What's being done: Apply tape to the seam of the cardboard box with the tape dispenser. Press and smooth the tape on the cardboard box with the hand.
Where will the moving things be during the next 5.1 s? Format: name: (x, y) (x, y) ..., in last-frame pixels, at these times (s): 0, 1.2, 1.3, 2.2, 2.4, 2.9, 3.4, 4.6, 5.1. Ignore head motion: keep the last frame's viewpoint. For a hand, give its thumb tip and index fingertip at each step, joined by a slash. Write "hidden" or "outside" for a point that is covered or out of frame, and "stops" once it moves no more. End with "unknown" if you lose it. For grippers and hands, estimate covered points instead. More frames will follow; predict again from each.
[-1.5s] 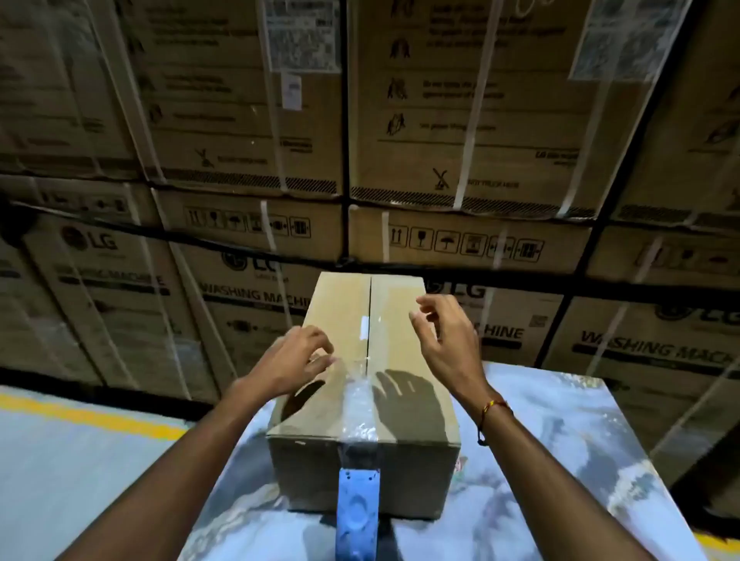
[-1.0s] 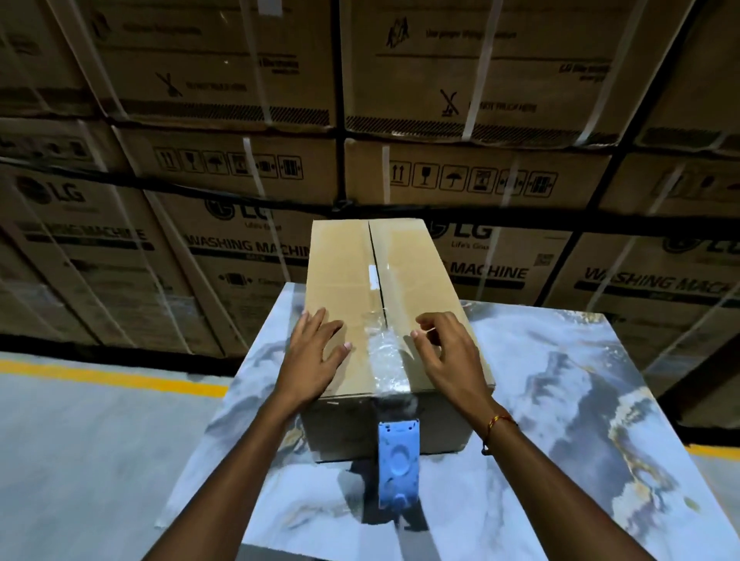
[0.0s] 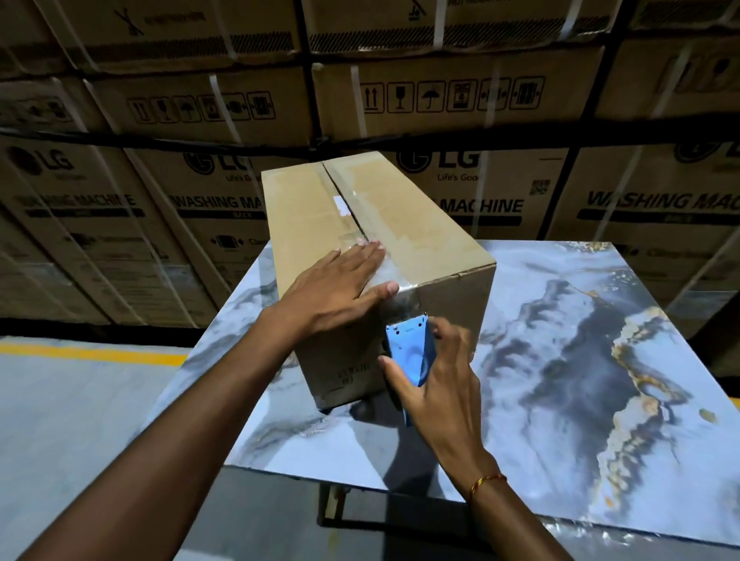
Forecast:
small brown cardboard box: (368, 275) (365, 317) (365, 317) (365, 317) (365, 317) (365, 317) (365, 317) (358, 317) (359, 321)
blue tape dispenser with tape roll: (410, 361) (424, 420) (431, 424) (463, 426) (455, 439) (468, 439) stops
left hand: (390, 285)/(383, 244) (388, 317)/(390, 243) (389, 319)/(389, 244) (370, 335)/(371, 251) (370, 334)/(369, 251) (366, 324)/(372, 252) (366, 333)/(372, 253) (355, 307)/(347, 260) (375, 304)/(376, 266)
right hand: (384, 360)/(428, 323) (412, 371)/(419, 343) (410, 376)/(415, 354) (455, 432)/(453, 395) (438, 414)/(447, 390) (385, 312)/(379, 335) (382, 316)/(378, 334) (384, 298)/(383, 275) (399, 302)/(396, 265)

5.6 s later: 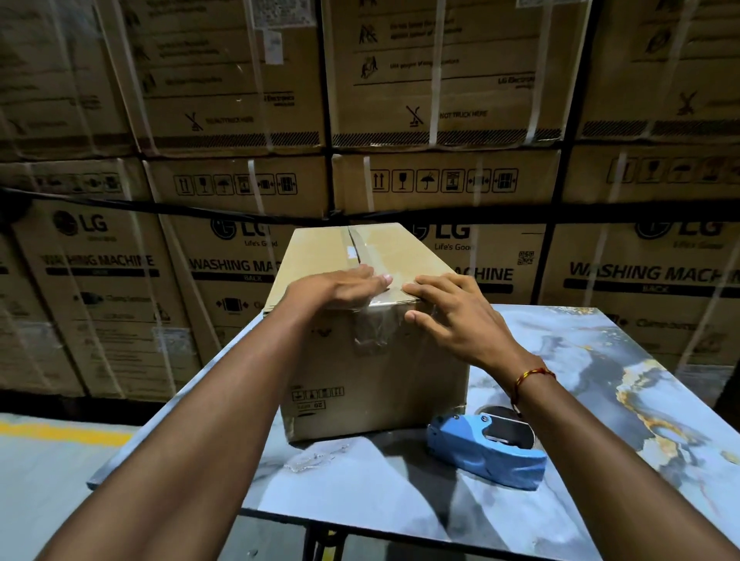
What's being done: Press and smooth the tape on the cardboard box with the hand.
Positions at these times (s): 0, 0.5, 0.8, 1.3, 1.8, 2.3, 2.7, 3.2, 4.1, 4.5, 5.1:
left hand: (388, 276)/(368, 287) (391, 305)/(362, 291) (375, 328)/(341, 288) (366, 331)/(343, 289) (362, 319)/(347, 290) (360, 309)/(349, 295) (349, 306)/(350, 289) (363, 339)/(342, 291) (372, 350)/(343, 295) (344, 309)/(344, 290) (379, 274)/(366, 295)
right hand: (409, 312)/(406, 282) (407, 312)/(407, 282) (408, 314)/(407, 284) (383, 335)/(410, 293) (385, 321)/(409, 293) (396, 313)/(409, 290) (397, 301)/(407, 292) (384, 334)/(408, 290) (394, 336)/(408, 287) (402, 319)/(407, 288) (405, 322)/(410, 286)

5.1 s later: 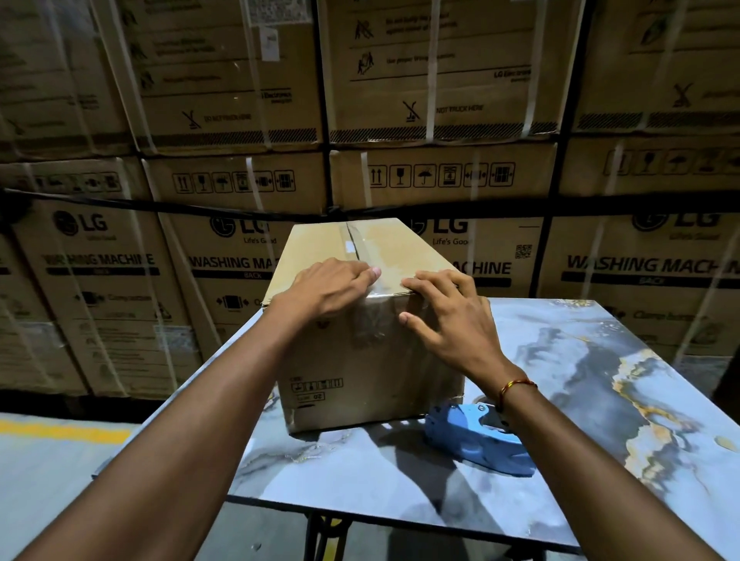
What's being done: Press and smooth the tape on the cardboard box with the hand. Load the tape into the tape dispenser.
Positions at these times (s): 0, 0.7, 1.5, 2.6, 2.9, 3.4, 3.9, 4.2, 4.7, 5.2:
small brown cardboard box: (367, 322) (363, 324) (324, 314) (321, 323) stops
blue tape dispenser with tape roll: (479, 438) (479, 438) (474, 436) (497, 453) (497, 453) (496, 454) (498, 452) (499, 453) (504, 461) (503, 465)
left hand: (376, 267)/(363, 288) (376, 258)/(354, 242) (342, 343)/(341, 278) (453, 452)/(463, 456) (463, 429)/(461, 406) (505, 449)/(498, 390) (502, 420)/(498, 380) (498, 399)/(499, 383) (479, 495)/(491, 478) (494, 500)/(491, 505)
right hand: (402, 313)/(406, 279) (416, 328)/(422, 283) (472, 443)/(469, 409) (520, 456)/(495, 415) (542, 462)/(539, 449) (520, 495)/(513, 491) (523, 507)/(526, 517) (531, 526)/(534, 534) (529, 506)/(527, 511) (548, 484)/(526, 498)

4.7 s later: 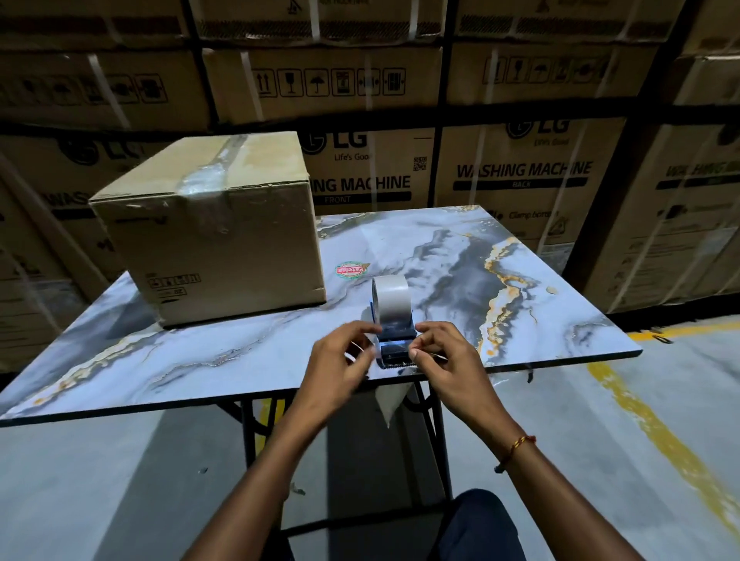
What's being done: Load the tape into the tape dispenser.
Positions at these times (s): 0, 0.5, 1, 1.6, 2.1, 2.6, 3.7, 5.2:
left hand: (375, 350)/(383, 335) (388, 353)/(386, 358) (385, 352)/(385, 357) (385, 353)/(386, 358) (358, 362)/(353, 354) (380, 352)/(379, 359) (374, 363)/(378, 369) (371, 367)/(357, 351)
right hand: (413, 350)/(411, 353) (424, 328)/(410, 343) (422, 352)/(420, 348) (413, 351)/(413, 360) (406, 351)/(410, 363) (405, 353)/(409, 364) (402, 363)/(406, 370) (391, 363)/(409, 332)

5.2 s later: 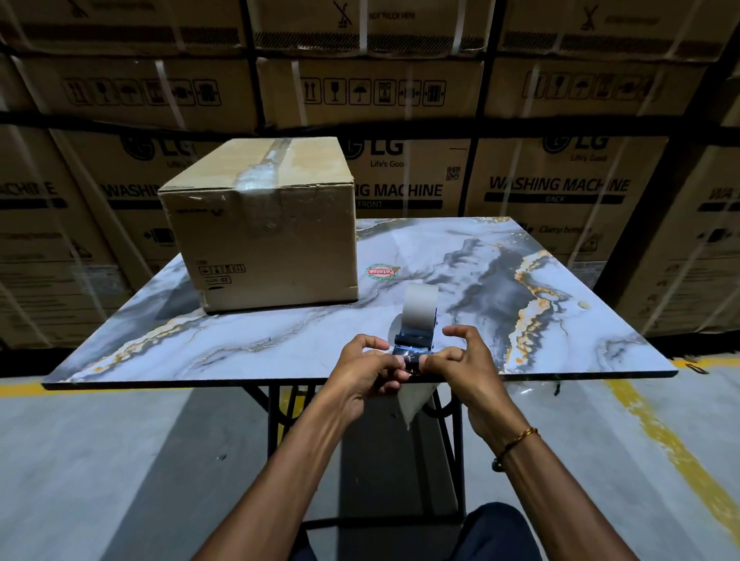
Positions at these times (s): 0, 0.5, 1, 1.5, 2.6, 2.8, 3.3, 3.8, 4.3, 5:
left hand: (402, 364)/(389, 347) (398, 366)/(391, 345) (394, 361)/(395, 343) (398, 355)/(405, 332) (403, 332)/(411, 339) (408, 345)/(406, 335) (404, 346)/(405, 349) (400, 341)/(403, 343) (385, 350)/(393, 346) (395, 367)/(401, 355)
right hand: (422, 361)/(440, 333) (411, 361)/(432, 331) (439, 364)/(437, 331) (417, 350)/(417, 352) (433, 343)/(424, 345) (433, 345)/(425, 346) (426, 347)/(427, 349) (432, 341)/(426, 344) (437, 365)/(431, 359) (445, 357)/(447, 351)

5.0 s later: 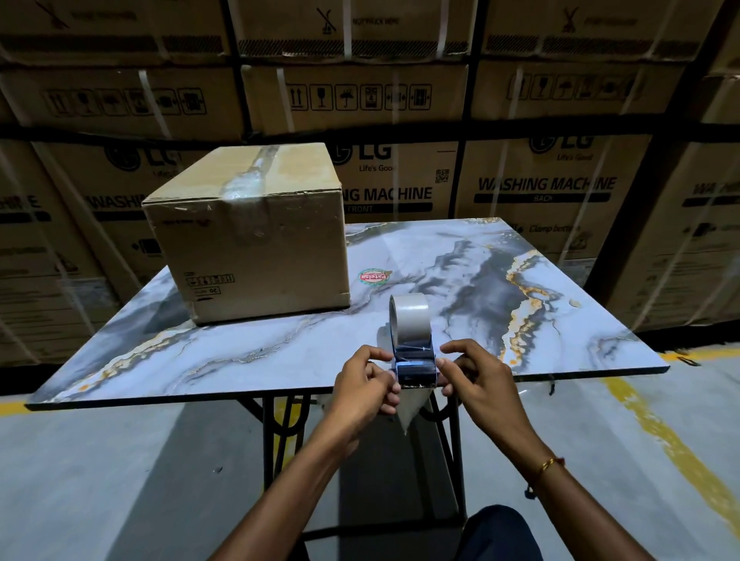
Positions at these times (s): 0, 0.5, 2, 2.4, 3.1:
blue tape dispenser with tape roll: (412, 340) (411, 340) (483, 313) (503, 286) (505, 270)
left hand: (389, 374)/(394, 362) (399, 361)/(403, 376) (465, 298)/(466, 275) (476, 279)/(484, 272) (468, 266)/(474, 272)
right hand: (439, 361)/(440, 355) (429, 367)/(437, 353) (483, 293)/(490, 307) (502, 270)/(515, 277) (512, 249)/(516, 260)

